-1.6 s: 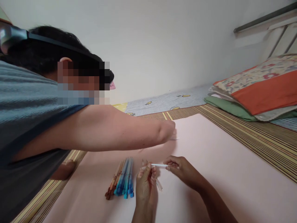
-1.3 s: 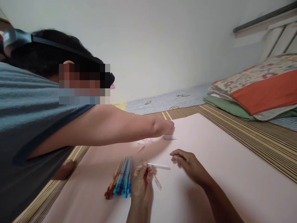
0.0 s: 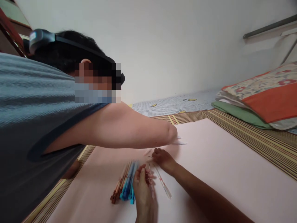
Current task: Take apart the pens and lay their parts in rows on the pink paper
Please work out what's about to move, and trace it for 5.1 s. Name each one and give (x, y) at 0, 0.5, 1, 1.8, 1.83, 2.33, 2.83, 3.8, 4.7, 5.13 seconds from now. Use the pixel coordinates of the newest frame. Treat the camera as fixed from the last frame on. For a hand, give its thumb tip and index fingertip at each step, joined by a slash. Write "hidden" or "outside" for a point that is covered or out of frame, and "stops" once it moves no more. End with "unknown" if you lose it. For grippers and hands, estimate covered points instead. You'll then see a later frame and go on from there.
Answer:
white pen with orange-pink print: (163, 184) (163, 184) (163, 184) (163, 184) (163, 184) (162, 175) (157, 176) (160, 175) (163, 177) (164, 176)
left hand: (147, 166)/(145, 166) (147, 167)/(146, 166) (147, 167)/(145, 166) (137, 166)/(136, 165) (138, 166)/(137, 165) (154, 168)/(152, 178) (153, 170)/(154, 168) unknown
right hand: (154, 158)/(154, 161) (152, 158)/(151, 158) (153, 155)/(152, 155) (165, 181)/(163, 175) (165, 185)/(163, 179) (169, 184)/(170, 188) (162, 179)/(160, 188) (165, 175)/(166, 182) (165, 179)/(166, 181) (166, 178)/(166, 179)

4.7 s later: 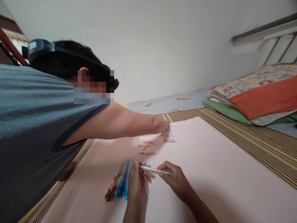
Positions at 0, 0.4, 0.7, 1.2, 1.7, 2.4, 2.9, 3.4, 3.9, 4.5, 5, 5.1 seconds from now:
right hand: (158, 171)/(159, 174) (159, 171)/(159, 172) (160, 169)/(160, 171) (163, 168)/(163, 171) (165, 164)/(161, 162) (161, 166)/(164, 171) (163, 167)/(167, 170) (167, 165)/(171, 169) (166, 165)/(169, 169) (163, 168)/(165, 172) (161, 172)/(161, 178) (160, 172)/(161, 178)

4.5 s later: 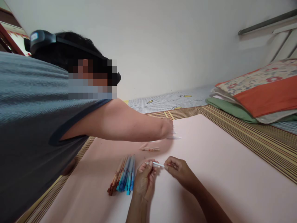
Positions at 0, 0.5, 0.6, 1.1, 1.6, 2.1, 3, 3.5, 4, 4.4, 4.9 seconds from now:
white pen with orange-pink print: (158, 165) (157, 168) (157, 168) (150, 156) (150, 157) (151, 157) (156, 157) stops
white pen with pink print: hidden hidden hidden (139, 170) (139, 170) (137, 167) (144, 166) (141, 160) (156, 162) (160, 161) (158, 163)
left hand: (154, 161)/(154, 161) (160, 165)/(160, 166) (160, 166)/(160, 166) (128, 159)/(130, 159) (147, 172)/(146, 168) (147, 175)/(144, 169) (147, 159)/(147, 167) (143, 158)/(145, 155) (145, 158)/(148, 156) (146, 158)/(148, 157) (150, 160)/(151, 159)
right hand: (165, 166)/(167, 170) (163, 170)/(163, 176) (162, 170)/(162, 176) (151, 155)/(149, 154) (152, 158)/(150, 156) (157, 157)/(153, 156) (154, 166)/(157, 175) (156, 159)/(157, 170) (161, 166)/(165, 173) stops

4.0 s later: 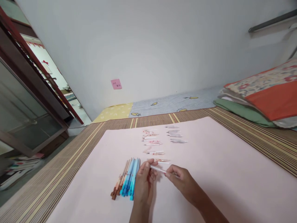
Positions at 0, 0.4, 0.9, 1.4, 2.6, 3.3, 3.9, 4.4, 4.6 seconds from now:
white pen with pink print: (160, 170) (164, 170) (163, 172) (164, 174) (162, 173) (167, 173) (162, 167) (156, 169) (159, 168)
translucent pink pen barrel: hidden hidden hidden hidden (151, 166) (146, 166) (146, 163) (144, 164) (150, 169)
left hand: (148, 162)/(152, 160) (149, 162)/(152, 161) (154, 164)/(155, 163) (153, 163)/(154, 165) (155, 164)/(154, 163) (145, 161)/(145, 162) (147, 163)/(145, 157) (145, 164)/(143, 158) (150, 168)/(150, 166)
right hand: (166, 171)/(170, 179) (167, 172)/(169, 177) (167, 171)/(168, 178) (168, 173)/(168, 175) (168, 170)/(170, 176) (174, 168)/(175, 174) (174, 165)/(175, 170) stops

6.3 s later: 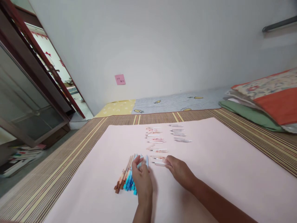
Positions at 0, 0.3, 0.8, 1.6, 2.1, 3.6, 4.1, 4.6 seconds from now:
left hand: (146, 162)/(141, 157) (153, 164)/(152, 161) (161, 171)/(162, 163) (157, 166)/(163, 165) (154, 163)/(160, 163) (114, 194)/(114, 189) (126, 183)/(125, 186) (132, 184)/(132, 189)

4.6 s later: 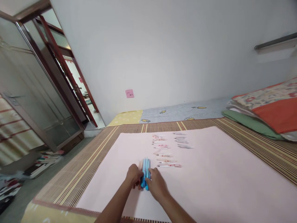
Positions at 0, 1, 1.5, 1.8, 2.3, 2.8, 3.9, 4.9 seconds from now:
bunch of blue pens: (146, 173) (140, 176) stops
bunch of peach pens with brown caps: (140, 173) (163, 189) (161, 178) (157, 170) stops
peach pen with brown cap: hidden (167, 186) (171, 176) (174, 165) (174, 156) (174, 155) (174, 155) hidden
left hand: (144, 175)/(144, 178) (168, 176)/(167, 182) (161, 172)/(160, 168) (163, 159)/(164, 157) (164, 151)/(163, 160) (167, 152)/(168, 158) (173, 154)/(172, 154) (169, 153)/(164, 147)
right hand: (149, 178)/(148, 170) (165, 188)/(163, 188) (180, 182)/(178, 186) (180, 164)/(182, 174) (180, 158)/(178, 158) (180, 156)/(177, 156) (179, 157)/(177, 156) (185, 155)/(188, 162)

